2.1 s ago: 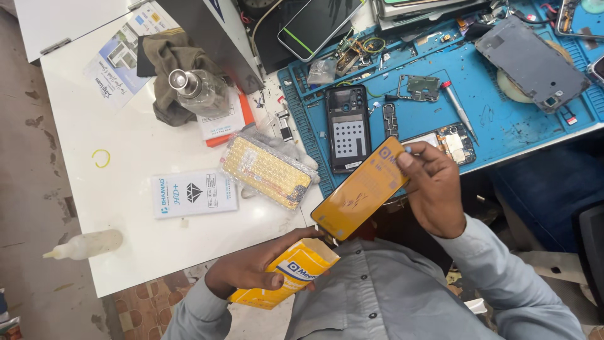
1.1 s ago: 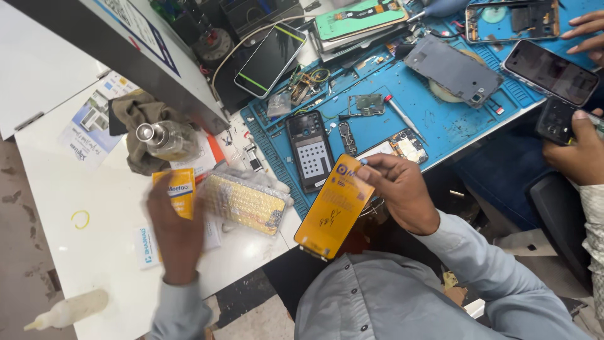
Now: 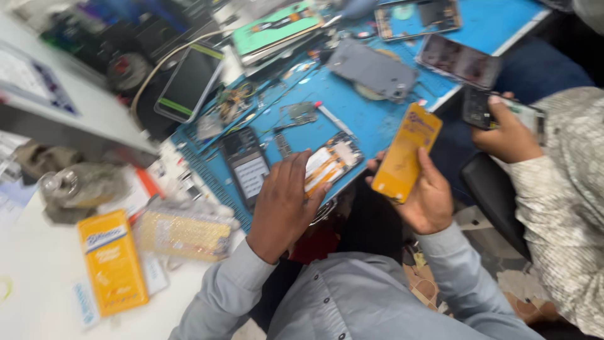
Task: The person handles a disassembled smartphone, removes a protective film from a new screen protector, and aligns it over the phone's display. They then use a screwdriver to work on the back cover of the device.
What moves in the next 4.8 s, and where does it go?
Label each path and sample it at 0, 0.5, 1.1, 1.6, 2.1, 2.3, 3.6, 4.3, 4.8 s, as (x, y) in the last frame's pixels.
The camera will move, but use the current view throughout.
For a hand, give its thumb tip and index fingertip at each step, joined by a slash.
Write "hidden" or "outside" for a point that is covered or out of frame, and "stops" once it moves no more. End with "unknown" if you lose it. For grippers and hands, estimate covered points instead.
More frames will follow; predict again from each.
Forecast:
replacement phone screen with yellow backing: (407, 153) (409, 158) (404, 165) (396, 167) (397, 168) (402, 164) (399, 173) (361, 192) (359, 192)
opened phone body with battery and orange cables: (329, 164) (329, 164) (329, 164) (329, 164) (329, 164) (329, 164) (296, 170) (288, 193) (291, 195)
left hand: (327, 186)/(308, 150) (339, 184)/(322, 137) (385, 213)/(388, 185) (386, 215)/(394, 205) (382, 217)/(395, 205) (374, 204)/(373, 178) (284, 185)/(271, 133) (282, 221)/(259, 151) (289, 225)/(257, 153)
right hand: (426, 149)/(391, 145) (442, 157)/(399, 139) (439, 163)/(388, 152) (433, 166)/(381, 158) (433, 165)/(381, 156) (441, 165)/(388, 154) (391, 201)/(383, 151) (346, 240)/(352, 167) (343, 241)/(350, 168)

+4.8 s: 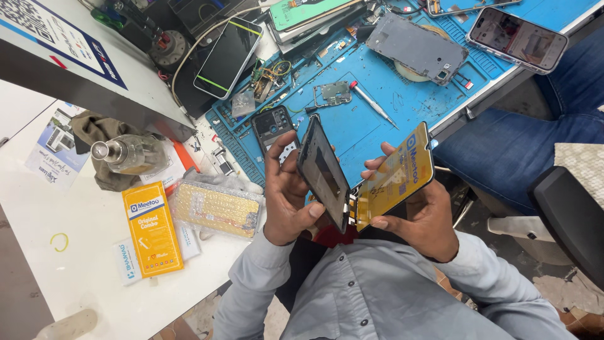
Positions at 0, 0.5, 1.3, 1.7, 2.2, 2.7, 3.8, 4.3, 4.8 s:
replacement phone screen with yellow backing: (394, 176) (385, 181) (363, 179) (366, 180) (346, 181) (338, 181) (335, 183) (324, 186) (318, 182)
opened phone body with battery and orange cables: (324, 174) (332, 178) (344, 184) (334, 189) (333, 186) (329, 184) (324, 186) hidden hidden
left hand: (320, 204)/(291, 131) (333, 213)/(295, 139) (346, 227)/(308, 151) (335, 226)/(297, 153) (340, 221)/(301, 151) (337, 222)/(301, 153) (336, 218)/(312, 156) (298, 200)/(314, 153) (297, 192)/(314, 150)
right hand: (374, 224)/(386, 151) (366, 229)/(380, 154) (356, 232)/(363, 160) (358, 231)/(366, 159) (349, 231)/(355, 161) (347, 232)/(347, 163) (338, 234)/(343, 166) (347, 270)/(340, 183) (330, 234)/(326, 191)

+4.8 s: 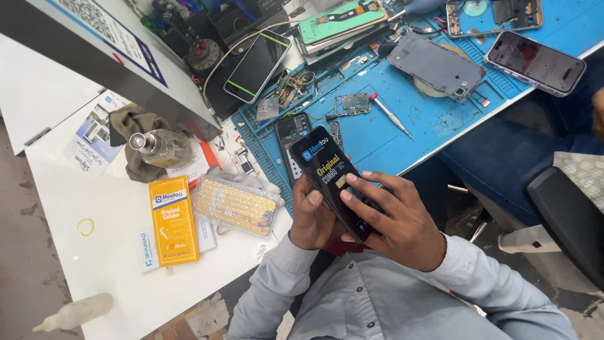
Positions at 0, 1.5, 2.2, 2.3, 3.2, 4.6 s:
replacement phone screen with yellow backing: (336, 185) (362, 225) (364, 232) (365, 232) (383, 231) (352, 195)
left hand: (316, 193)/(333, 156) (357, 228)/(374, 216) (359, 237)/(374, 218) (361, 241)/(370, 219) (332, 219)/(386, 206) (337, 196)/(360, 179)
right hand: (344, 236)/(344, 193) (382, 197)/(371, 185) (384, 211)/(377, 197) (382, 220)/(373, 202) (382, 181)/(371, 182) (393, 184)/(393, 155)

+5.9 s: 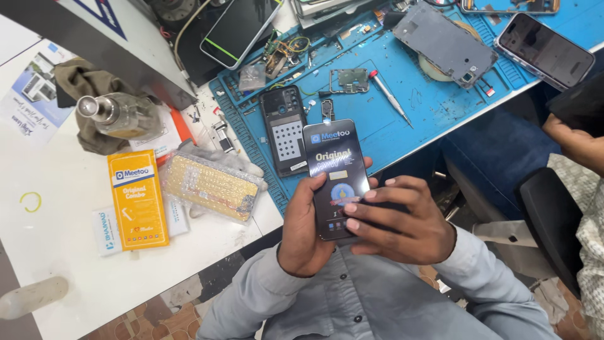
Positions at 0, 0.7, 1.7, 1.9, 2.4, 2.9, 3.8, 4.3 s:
replacement phone screen with yellow backing: (338, 179) (329, 166) (333, 181) (334, 192) (344, 194) (357, 205) (361, 203) (364, 169)
left hand: (317, 174)/(361, 162) (277, 180)/(336, 142) (317, 188)/(339, 153) (313, 201)/(335, 168) (327, 203)/(325, 156) (331, 188)/(320, 168) (332, 190)/(319, 158) (345, 185)/(338, 167)
right hand: (353, 248)/(351, 223) (350, 242)/(354, 205) (350, 228)/(363, 202) (372, 200)/(372, 177) (360, 206)/(363, 196) (364, 216)/(371, 201) (367, 217)/(370, 202) (385, 173)/(377, 168)

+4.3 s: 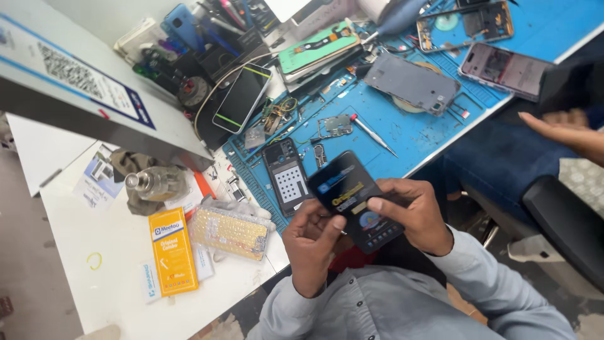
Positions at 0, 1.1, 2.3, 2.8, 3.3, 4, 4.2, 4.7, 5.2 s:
replacement phone screen with yellow backing: (355, 201) (322, 190) outside outside (327, 282) (426, 183) (428, 186) hidden hidden
opened phone body with battery and orange cables: hidden hidden outside hidden hidden hidden hidden (336, 247) (332, 282)
left hand: (339, 218)/(333, 202) (309, 212)/(302, 199) outside/(315, 320) outside/(294, 332) (314, 302)/(308, 279) (417, 219)/(405, 193) (411, 215)/(396, 183) (334, 253)/(329, 224) (374, 319)/(353, 281)
right hand: (373, 202)/(367, 199) (332, 188)/(332, 188) outside outside (341, 269)/(338, 268) (450, 178)/(436, 183) (446, 192)/(453, 181) (387, 270)/(403, 240) (362, 266)/(357, 258)

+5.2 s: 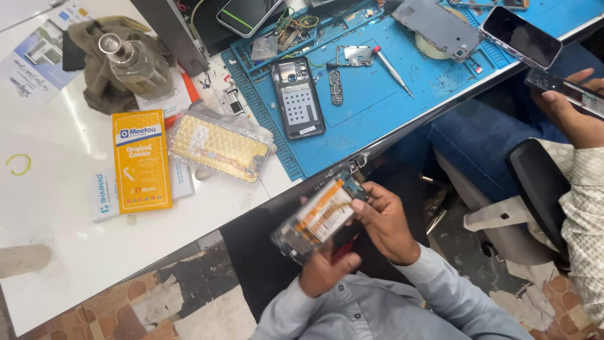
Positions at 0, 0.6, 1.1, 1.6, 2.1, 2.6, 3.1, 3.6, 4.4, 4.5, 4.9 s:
opened phone body with battery and orange cables: (320, 217) (343, 290) (344, 291) (344, 294) (342, 292) (343, 290) (343, 291) (346, 292) (348, 296) stops
left hand: (357, 257)/(343, 218) (337, 275)/(338, 258) (338, 278)/(336, 262) (333, 284)/(337, 265) (334, 285)/(334, 263) (335, 286)/(333, 265) (337, 287)/(333, 269) (337, 290)/(333, 269) (341, 292)/(339, 272) (342, 294)/(340, 276) (342, 298)/(342, 282)
right hand: (356, 202)/(350, 195) (357, 280)/(347, 270) (352, 284)/(344, 271) (349, 285)/(346, 274) (349, 282)/(344, 262) (349, 284)/(344, 261) (349, 285)/(345, 262) (352, 295)/(347, 273) stops

